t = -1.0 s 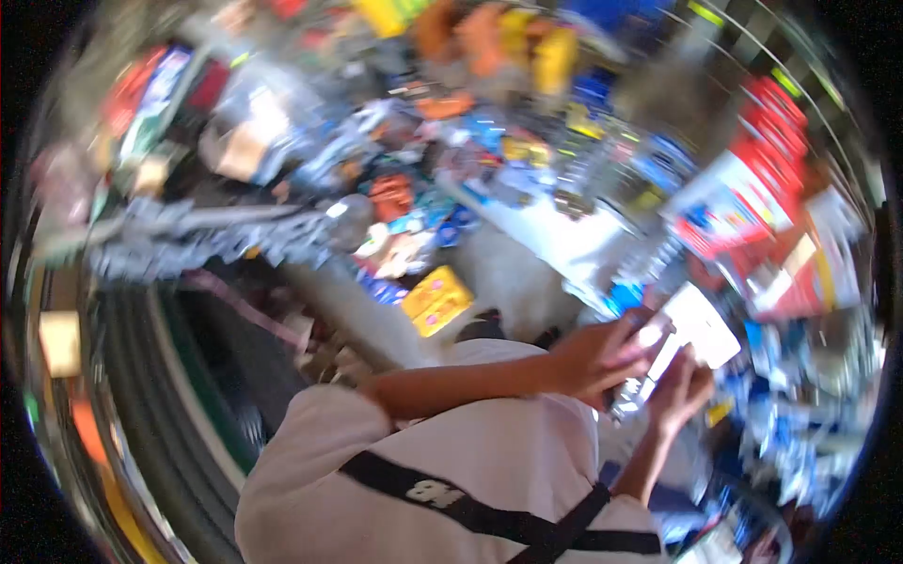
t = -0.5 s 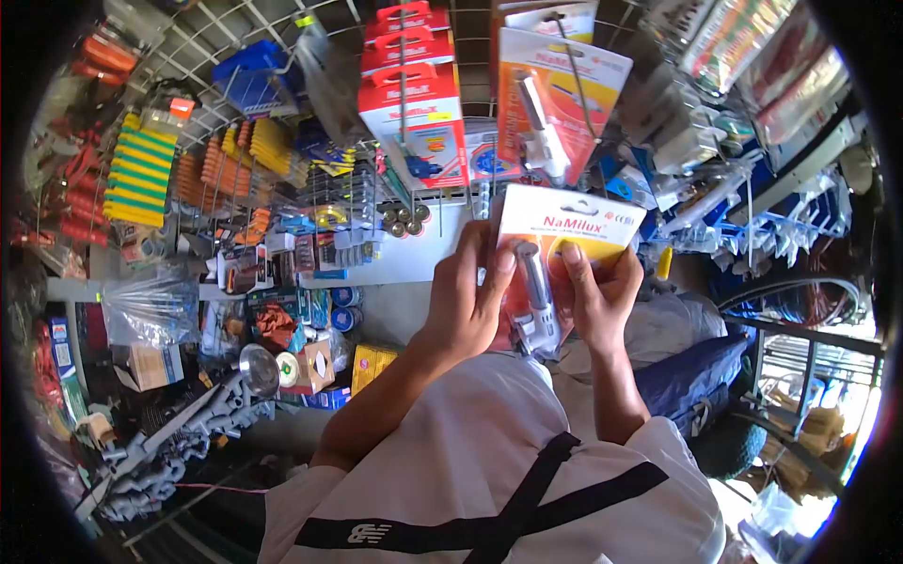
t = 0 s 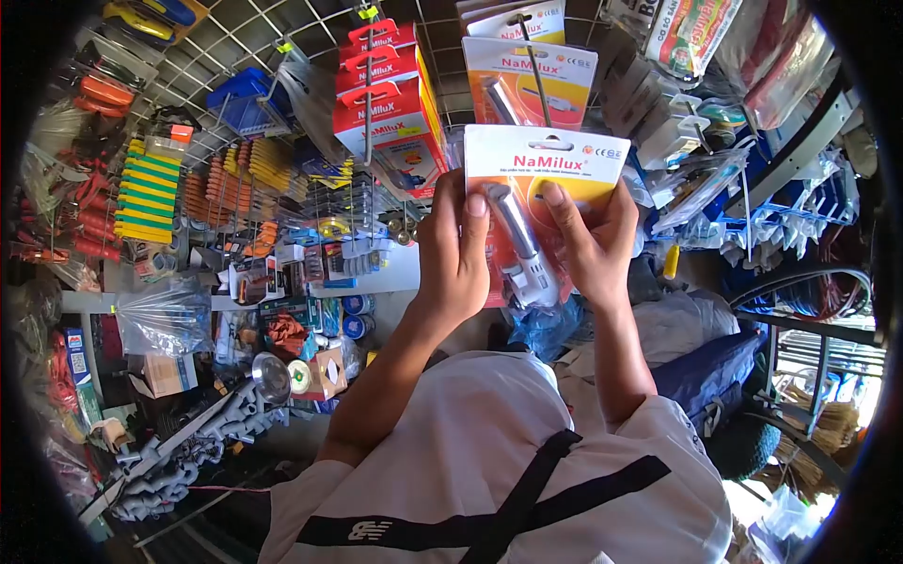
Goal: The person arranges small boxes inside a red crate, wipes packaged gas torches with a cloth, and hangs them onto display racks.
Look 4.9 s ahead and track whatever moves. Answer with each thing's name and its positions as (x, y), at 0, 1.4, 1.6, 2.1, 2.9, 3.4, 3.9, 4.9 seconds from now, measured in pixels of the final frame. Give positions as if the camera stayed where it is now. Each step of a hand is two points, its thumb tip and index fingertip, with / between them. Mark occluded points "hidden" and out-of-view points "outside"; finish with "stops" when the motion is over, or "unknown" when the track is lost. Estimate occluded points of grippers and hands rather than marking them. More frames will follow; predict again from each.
stack of NaMilux gas torch packs: (536, 214) (544, 187) (544, 161) (533, 113) (540, 123) (536, 128) (542, 137) (541, 125)
left hand: (479, 195)/(488, 178) (485, 173)/(474, 126) (491, 159)/(486, 127) (537, 199)/(478, 148) (535, 196)/(489, 153) (552, 186)/(478, 109) (556, 187)/(500, 109) (547, 203)/(479, 143)
right hand: (551, 190)/(564, 164) (548, 164)/(571, 135) (549, 143)/(567, 120) (546, 101)/(576, 90) (584, 92)/(589, 61) (602, 83)/(571, 70) (608, 112)/(576, 130) (609, 112)/(589, 95)

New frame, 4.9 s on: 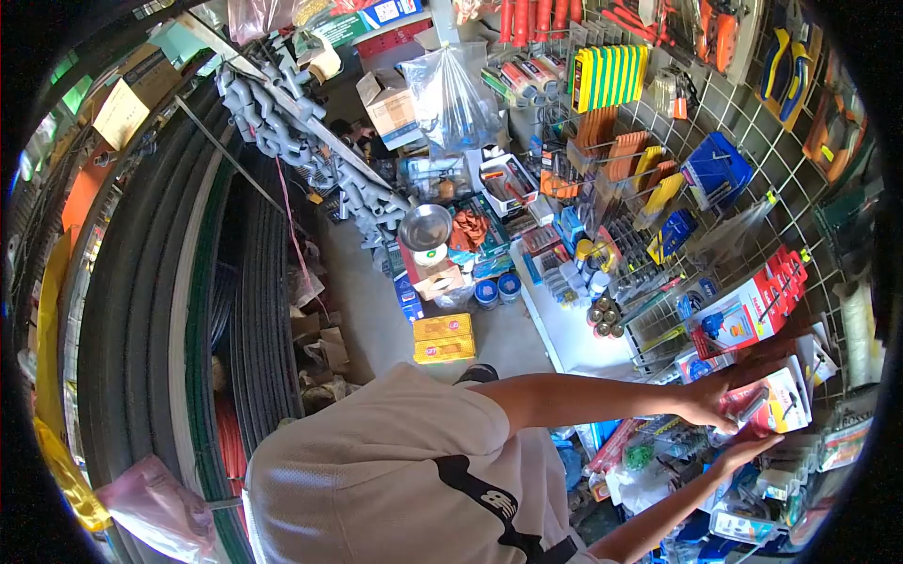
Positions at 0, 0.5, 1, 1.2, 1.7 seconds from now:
left hand: (726, 432)/(743, 367) (694, 445)/(721, 381) (433, 397)/(433, 399) (422, 401)/(424, 404) (404, 362)/(406, 365)
right hand: (778, 438)/(779, 420) (715, 455)/(734, 443) (551, 402)/(552, 399) (552, 267)/(539, 237) (328, 92)/(319, 75)

